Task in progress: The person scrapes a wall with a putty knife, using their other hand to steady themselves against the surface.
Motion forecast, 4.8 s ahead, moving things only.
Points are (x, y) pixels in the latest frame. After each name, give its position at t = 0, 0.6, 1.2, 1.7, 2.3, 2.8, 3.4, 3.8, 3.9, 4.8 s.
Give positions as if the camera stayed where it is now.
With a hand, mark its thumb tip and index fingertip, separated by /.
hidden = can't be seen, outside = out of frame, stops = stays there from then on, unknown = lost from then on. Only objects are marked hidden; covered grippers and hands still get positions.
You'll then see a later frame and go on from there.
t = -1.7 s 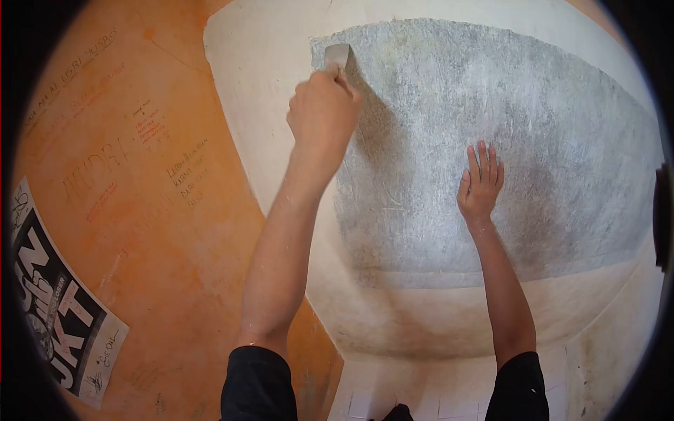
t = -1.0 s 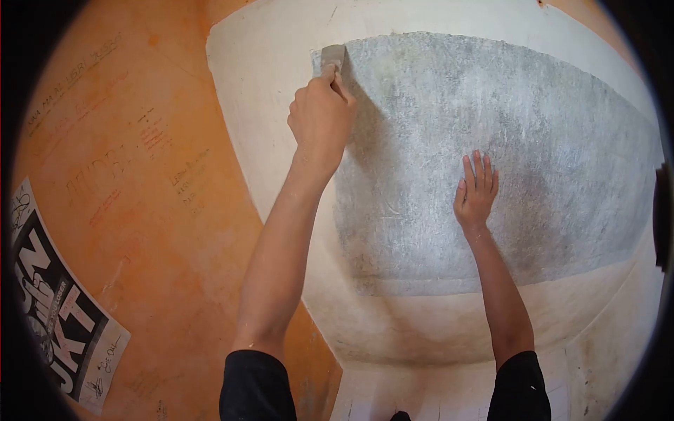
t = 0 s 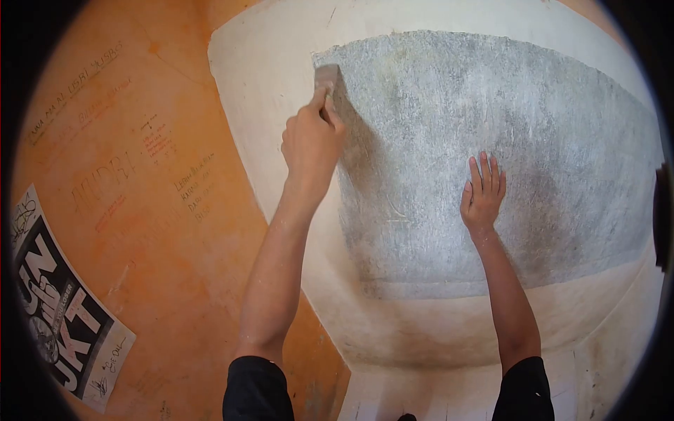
putty knife with green handle: (325, 91) (337, 111) (353, 68) (371, 206) (421, 106) (391, 65) (359, 80) (351, 67) (353, 77) (357, 89)
left hand: (328, 94)/(326, 86) (346, 131)/(336, 109) (360, 83)/(349, 68) (370, 211)/(372, 196) (319, 271)/(301, 256) (325, 261)/(301, 249) (323, 263)/(300, 249) (324, 268)/(300, 250) (324, 266)/(300, 249) (311, 204)/(298, 186)
right hand: (470, 181)/(471, 158) (470, 183)/(472, 161) (465, 183)/(472, 160) (378, 221)/(367, 226) (427, 134)/(418, 100) (396, 99)/(396, 71) (358, 95)/(362, 74) (347, 90)/(354, 76) (351, 93)/(354, 76) (355, 118)/(356, 85)

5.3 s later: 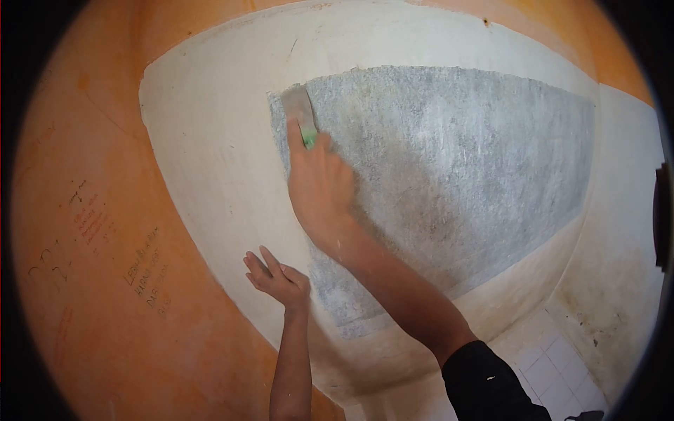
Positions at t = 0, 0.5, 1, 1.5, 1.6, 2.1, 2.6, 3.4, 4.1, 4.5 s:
putty knife with green handle: (304, 121) (298, 134) (267, 132) (327, 176) (325, 172) (348, 272) (338, 295) (326, 290) (330, 287) (323, 277)
left hand: (280, 267)/(260, 248) (282, 269)/(262, 250) (282, 271)/(264, 253) (282, 270)/(265, 251) (281, 271)/(265, 251) (278, 274)/(265, 254) (290, 322)/(268, 312) (292, 326)/(269, 315) unknown
right hand: (304, 164)/(300, 127) (298, 166)/(293, 137) (268, 161)/(261, 132) (327, 201)/(316, 175) (323, 196)/(313, 171) (344, 288)/(346, 282) (342, 305)/(334, 313) (327, 298)/(325, 313) (330, 296)/(329, 311) (324, 292)/(324, 303)

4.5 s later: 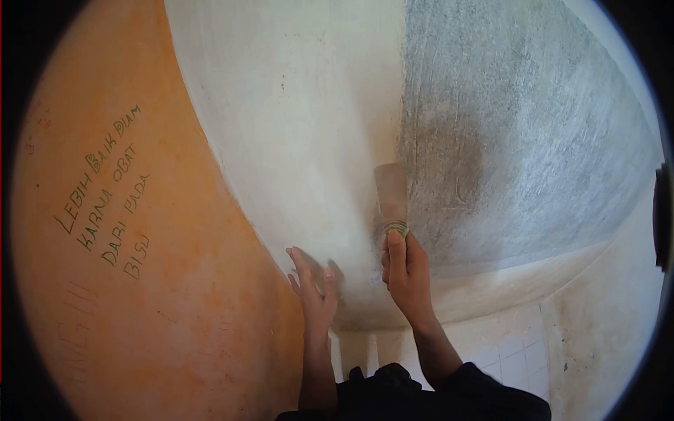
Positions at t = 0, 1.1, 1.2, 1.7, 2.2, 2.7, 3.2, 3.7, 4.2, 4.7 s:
putty knife with green handle: (395, 218) (395, 238) (395, 235) (396, 228) (391, 238) (391, 237) (398, 240) (394, 236) (407, 237) (395, 237)
right hand: (392, 241)/(385, 254) (395, 255)/(387, 269) (393, 248)/(385, 262) (397, 244)/(387, 260) (394, 251)/(382, 269) (392, 250)/(378, 268) (411, 249)/(387, 267) (407, 247)/(385, 273) (420, 248)/(389, 267) (395, 252)/(380, 260)

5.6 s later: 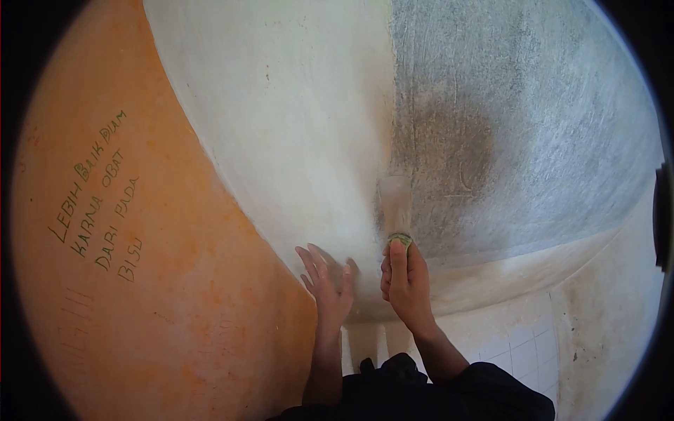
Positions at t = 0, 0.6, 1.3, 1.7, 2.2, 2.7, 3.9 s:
putty knife with green handle: (398, 228) (397, 222) (405, 225) (401, 222) (406, 223) (412, 226) (398, 230)
right hand: (398, 243)/(385, 257) (392, 239)/(380, 253) (405, 241)/(396, 259) (397, 236)/(388, 252) (400, 235)/(394, 249) (410, 240)/(400, 259) (414, 238)/(387, 258)

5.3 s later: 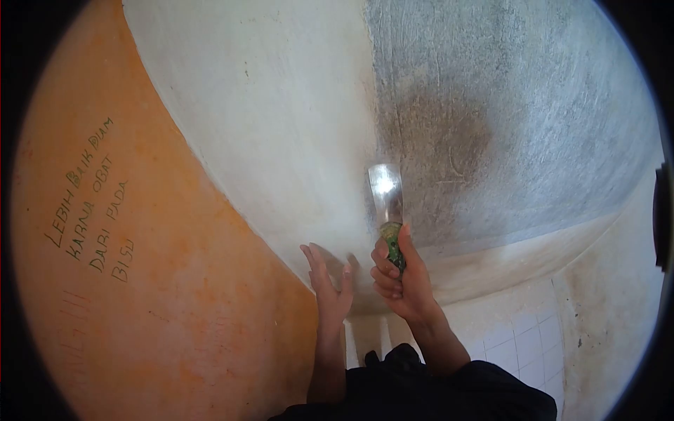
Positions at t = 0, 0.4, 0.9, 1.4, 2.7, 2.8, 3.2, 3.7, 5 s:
putty knife with green handle: (390, 219) (385, 211) (395, 216) (395, 213) (387, 203) (388, 203) (393, 198) (392, 213) (390, 221)
right hand: (409, 221)/(383, 252) (406, 213)/(380, 246) (412, 218)/(390, 252) (412, 216)/(387, 248) (412, 207)/(385, 244) (411, 208)/(386, 245) (414, 199)/(393, 239) (401, 228)/(377, 235) (468, 229)/(501, 206)

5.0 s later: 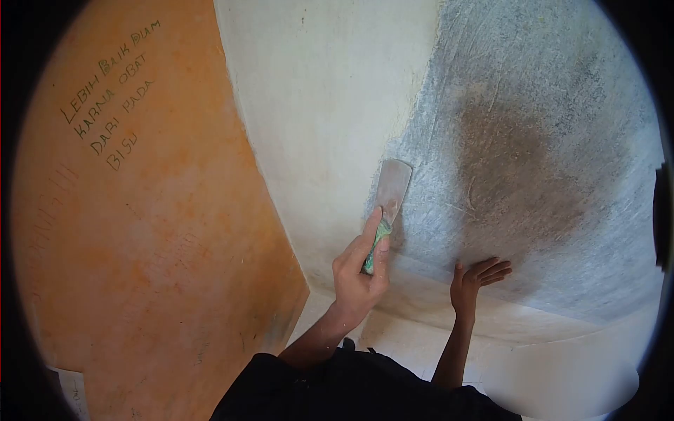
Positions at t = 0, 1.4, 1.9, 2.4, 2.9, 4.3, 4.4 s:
putty knife with green handle: (385, 218) (383, 213) (381, 206) (379, 211) (387, 185) (388, 176) (386, 185)
left hand: (381, 243)/(374, 212) (377, 237)/(370, 207) (376, 227)/(371, 197) (376, 229)/(369, 197) (379, 213)/(371, 179) (381, 203)/(371, 163) (382, 206)/(372, 168)

